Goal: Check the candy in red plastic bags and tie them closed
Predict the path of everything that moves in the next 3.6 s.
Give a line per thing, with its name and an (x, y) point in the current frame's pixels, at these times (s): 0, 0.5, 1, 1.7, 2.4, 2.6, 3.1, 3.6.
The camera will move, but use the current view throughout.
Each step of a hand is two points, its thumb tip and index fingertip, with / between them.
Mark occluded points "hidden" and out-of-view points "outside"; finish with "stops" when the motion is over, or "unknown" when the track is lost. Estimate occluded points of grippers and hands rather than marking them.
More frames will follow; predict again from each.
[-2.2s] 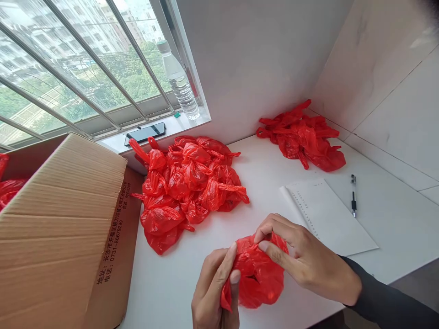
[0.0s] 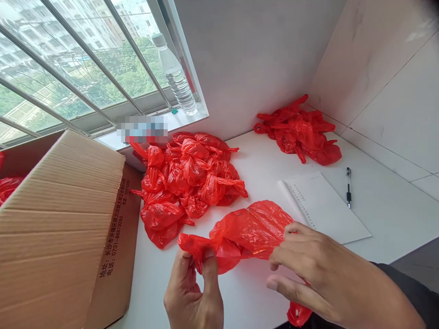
red plastic bag of candy: (250, 233) (242, 230) (244, 235) (241, 244) (244, 244) (244, 246) (245, 245) (240, 245)
left hand: (211, 249)/(209, 247) (224, 242)/(225, 252) (217, 243)/(218, 233) (205, 242)/(213, 256) (214, 239)/(223, 264) (211, 241)/(219, 266) (210, 241)/(216, 268) (208, 241)/(215, 266)
right hand: (267, 281)/(289, 291) (282, 237)/(260, 238) (259, 229)/(255, 233) (255, 247)/(248, 247) (252, 246)/(239, 233) (250, 251)/(237, 238) (254, 254)/(242, 247) (248, 253)/(244, 252)

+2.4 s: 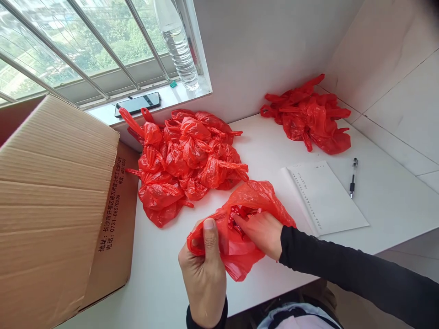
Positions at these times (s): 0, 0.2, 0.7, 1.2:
left hand: (214, 221)/(222, 245) (210, 222)/(218, 246) (209, 222)/(214, 249) (207, 222)/(213, 246)
right hand: (249, 229)/(236, 216) (247, 233)/(235, 221) (251, 237)/(239, 229) (245, 236)/(240, 234)

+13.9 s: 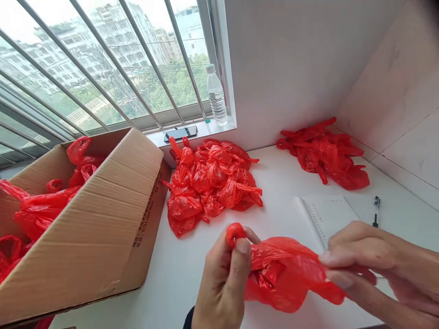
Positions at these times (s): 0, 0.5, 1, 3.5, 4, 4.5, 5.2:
red plastic bag of candy: (283, 272) (270, 275) (259, 278) (185, 161) (185, 151) (182, 155) (184, 159)
red plastic bag of candy: (331, 154) (331, 154) (331, 154) (331, 154) (331, 154) (324, 147) (341, 143)

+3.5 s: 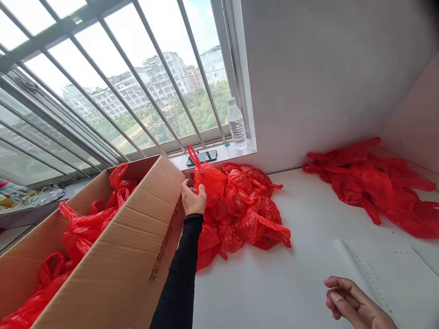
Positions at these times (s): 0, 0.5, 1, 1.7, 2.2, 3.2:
red plastic bag of candy: (209, 184) (209, 172) (206, 177) (208, 182) stops
red plastic bag of candy: (381, 185) (381, 185) (379, 173) (408, 170) (375, 210) (293, 308)
left hand: (200, 180)/(192, 176) (212, 179)/(207, 171) (221, 175)/(214, 168) (223, 210)/(215, 199) (293, 295)/(293, 282) (267, 286)/(266, 272)

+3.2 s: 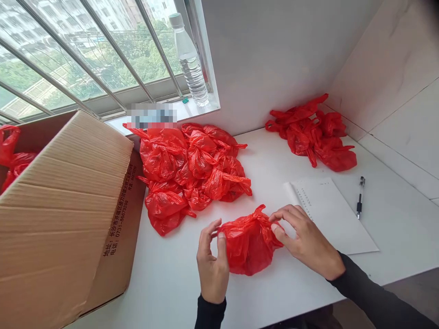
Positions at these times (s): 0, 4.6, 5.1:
red plastic bag of candy: (248, 243) (239, 261) (242, 247)
left hand: (225, 234)/(226, 223) (210, 249)/(214, 245) (214, 247)/(218, 237)
right hand: (274, 225)/(272, 226) (245, 247)/(243, 252) (245, 225)/(241, 237)

